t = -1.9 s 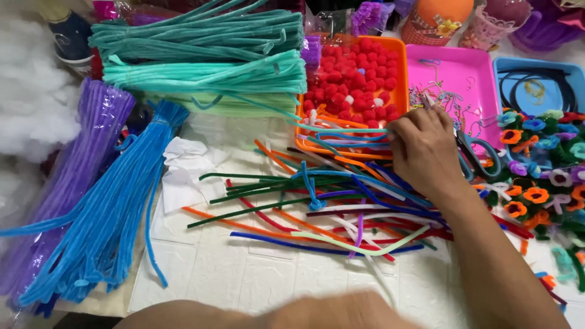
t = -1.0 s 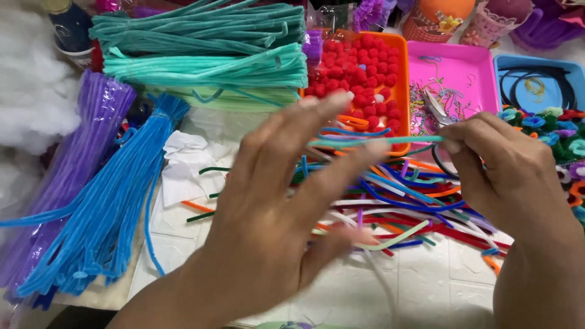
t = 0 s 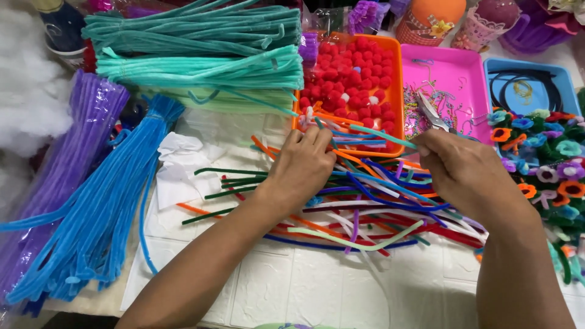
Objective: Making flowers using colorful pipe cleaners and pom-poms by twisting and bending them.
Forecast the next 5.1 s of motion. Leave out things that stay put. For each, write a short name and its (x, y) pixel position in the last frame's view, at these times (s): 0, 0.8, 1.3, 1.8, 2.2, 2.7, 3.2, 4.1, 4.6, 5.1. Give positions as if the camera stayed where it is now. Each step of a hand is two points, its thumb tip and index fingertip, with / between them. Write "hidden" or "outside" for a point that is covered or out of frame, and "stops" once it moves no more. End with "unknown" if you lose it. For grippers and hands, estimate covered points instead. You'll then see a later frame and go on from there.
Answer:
mint green pipe cleaner: (402, 143) (398, 173) (387, 187) (384, 188) (392, 188) (390, 195) (382, 184) (352, 153) (347, 167) (375, 190)
white plastic stick: hidden (362, 178) (369, 215) (388, 216) (396, 217) (389, 229) (409, 210) (381, 142) (354, 150) (402, 201)
left hand: (326, 156)/(323, 157) (330, 183)/(351, 173) (345, 188)/(324, 208) (329, 208)/(350, 214) (353, 186)/(344, 218) (362, 217)/(350, 215) (365, 208)/(360, 198) (339, 158)/(340, 152) (328, 161)/(333, 158) (363, 196)/(361, 190)
right hand: (428, 155)/(421, 147) (439, 175)/(405, 163) (414, 189)/(380, 185) (413, 189)/(379, 186) (427, 187)/(389, 183) (413, 193)/(384, 192) (408, 176)/(391, 167) (363, 175)/(358, 168) (360, 189)/(363, 180) (391, 177)/(388, 184)

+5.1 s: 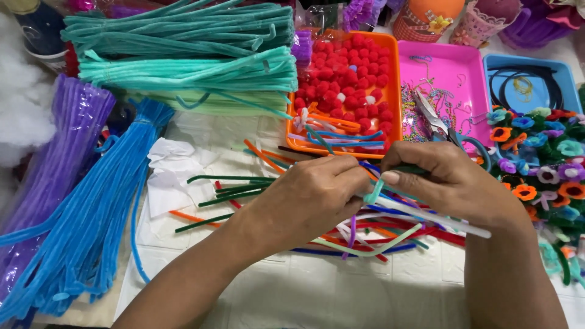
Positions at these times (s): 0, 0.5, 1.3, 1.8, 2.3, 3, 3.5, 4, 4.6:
mint green pipe cleaner: (374, 193) (350, 153) (371, 166) (362, 174) (369, 167) (371, 191) (375, 177) (374, 176) (361, 139)
white plastic stick: (402, 207) (359, 137) (403, 165) (375, 182) (400, 169) (402, 204) (392, 181) (391, 182) (377, 137)
left hand: (361, 199)/(359, 194) (331, 146)/(343, 130) (354, 170)/(384, 149) (335, 166)/(336, 168) (349, 180)/(387, 148) (345, 194)/(368, 184) (363, 186)/(373, 165) (362, 183)/(371, 165) (347, 145)/(351, 132)
right hand: (389, 178)/(386, 185) (360, 181)/(356, 178) (384, 165)/(375, 176) (382, 182)/(382, 178) (386, 166)/(373, 167) (395, 179)/(387, 175) (398, 161)/(386, 164) (391, 162)/(389, 176) (370, 159)/(363, 170)

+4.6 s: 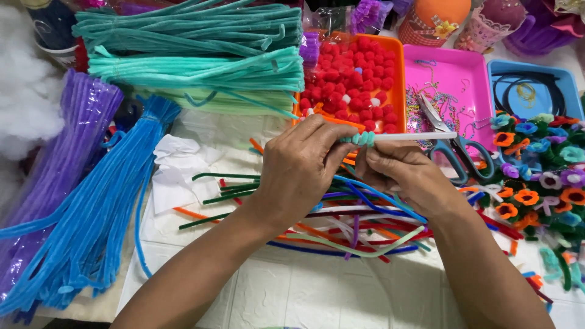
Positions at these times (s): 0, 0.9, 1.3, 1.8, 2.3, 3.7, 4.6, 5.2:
mint green pipe cleaner: (363, 139) (360, 139) (359, 143) (350, 151) (354, 170) (369, 156) (368, 140) (362, 198)
white plastic stick: (379, 137) (381, 132) (376, 138) (360, 139) (351, 174) (385, 174) (384, 125) (351, 198)
left hand: (349, 144)/(353, 132) (351, 153)/(359, 136) (356, 155)/(366, 137) (348, 156)/(356, 140) (336, 169)/(374, 140) (365, 166)/(371, 145) (350, 152)/(360, 165) (343, 204)/(342, 200)
right hand: (371, 159)/(364, 170) (365, 160)/(362, 154) (356, 168)/(345, 173) (353, 167)/(352, 191) (372, 177)/(369, 187) (386, 165)/(372, 163) (380, 140)/(378, 159) (367, 213)/(363, 197)

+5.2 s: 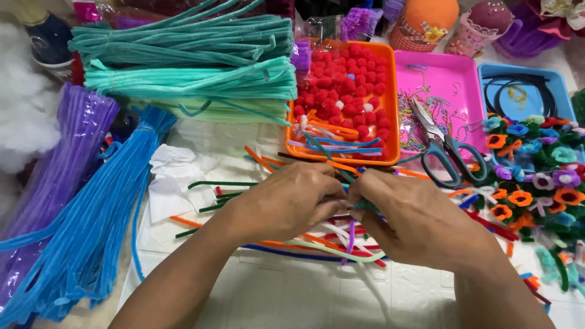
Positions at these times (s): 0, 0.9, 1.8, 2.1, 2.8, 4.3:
mint green pipe cleaner: (358, 203) (409, 223) (378, 205) (371, 193) (367, 172) (365, 166)
white plastic stick: (347, 203) (342, 206) (338, 181) (323, 180) stops
left hand: (340, 209)/(338, 205) (306, 202)/(310, 199) (297, 180)/(303, 156) (349, 192)/(344, 165) (358, 175)/(357, 161) (348, 159)/(358, 150)
right hand: (363, 218)/(359, 202) (387, 224)/(386, 220) (381, 176)/(378, 177) (373, 169)/(370, 171) (384, 175)/(356, 153) (379, 157)/(369, 137)

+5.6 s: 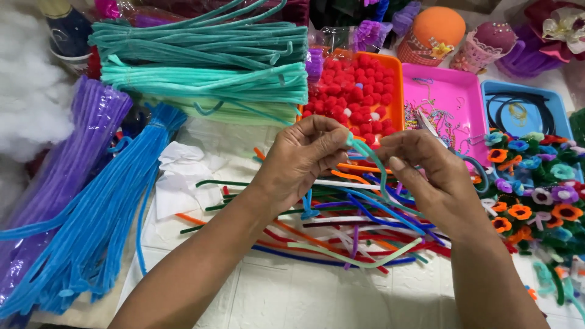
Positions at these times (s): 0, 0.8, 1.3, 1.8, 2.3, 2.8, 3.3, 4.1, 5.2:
mint green pipe cleaner: (364, 149) (355, 148) (356, 136) (344, 122) (355, 139) (355, 142) (361, 138) (364, 137) (365, 151)
left hand: (338, 137)/(340, 131) (331, 133)/(333, 127) (340, 128)/(335, 129) (314, 110)/(313, 114) (330, 126)/(331, 127) (337, 133)/(340, 133) (340, 139)/(345, 129) (343, 142)/(349, 130) (353, 156)/(356, 142)
right hand: (394, 166)/(385, 146) (365, 197)/(359, 188) (371, 157)/(361, 156) (370, 174)/(359, 165) (388, 175)/(383, 163) (384, 173)/(373, 160) (390, 163)/(395, 154) (391, 179)/(375, 162) (368, 168)/(375, 172)

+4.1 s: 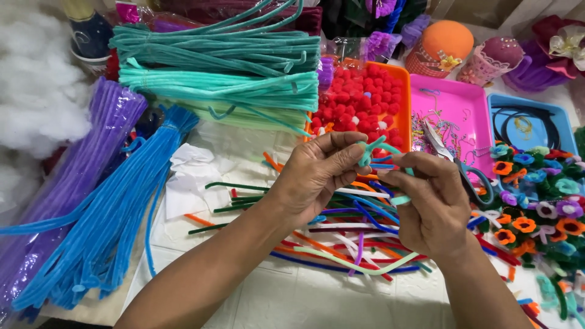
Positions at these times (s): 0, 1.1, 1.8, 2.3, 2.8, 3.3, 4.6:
mint green pipe cleaner: (377, 148) (378, 161) (370, 164) (364, 185) (359, 192) (353, 193) (365, 218)
left hand: (356, 152)/(362, 140) (366, 166)/(369, 153) (362, 169)/(354, 160) (352, 186)/(343, 184) (355, 204)/(344, 201) (342, 198)/(341, 185) (357, 227)/(355, 221)
right hand: (402, 190)/(387, 173) (380, 179)/(387, 183) (378, 185)/(379, 184) (371, 201)/(376, 202) (361, 207)/(366, 207) (363, 212)/(361, 207) (377, 204)/(373, 211)

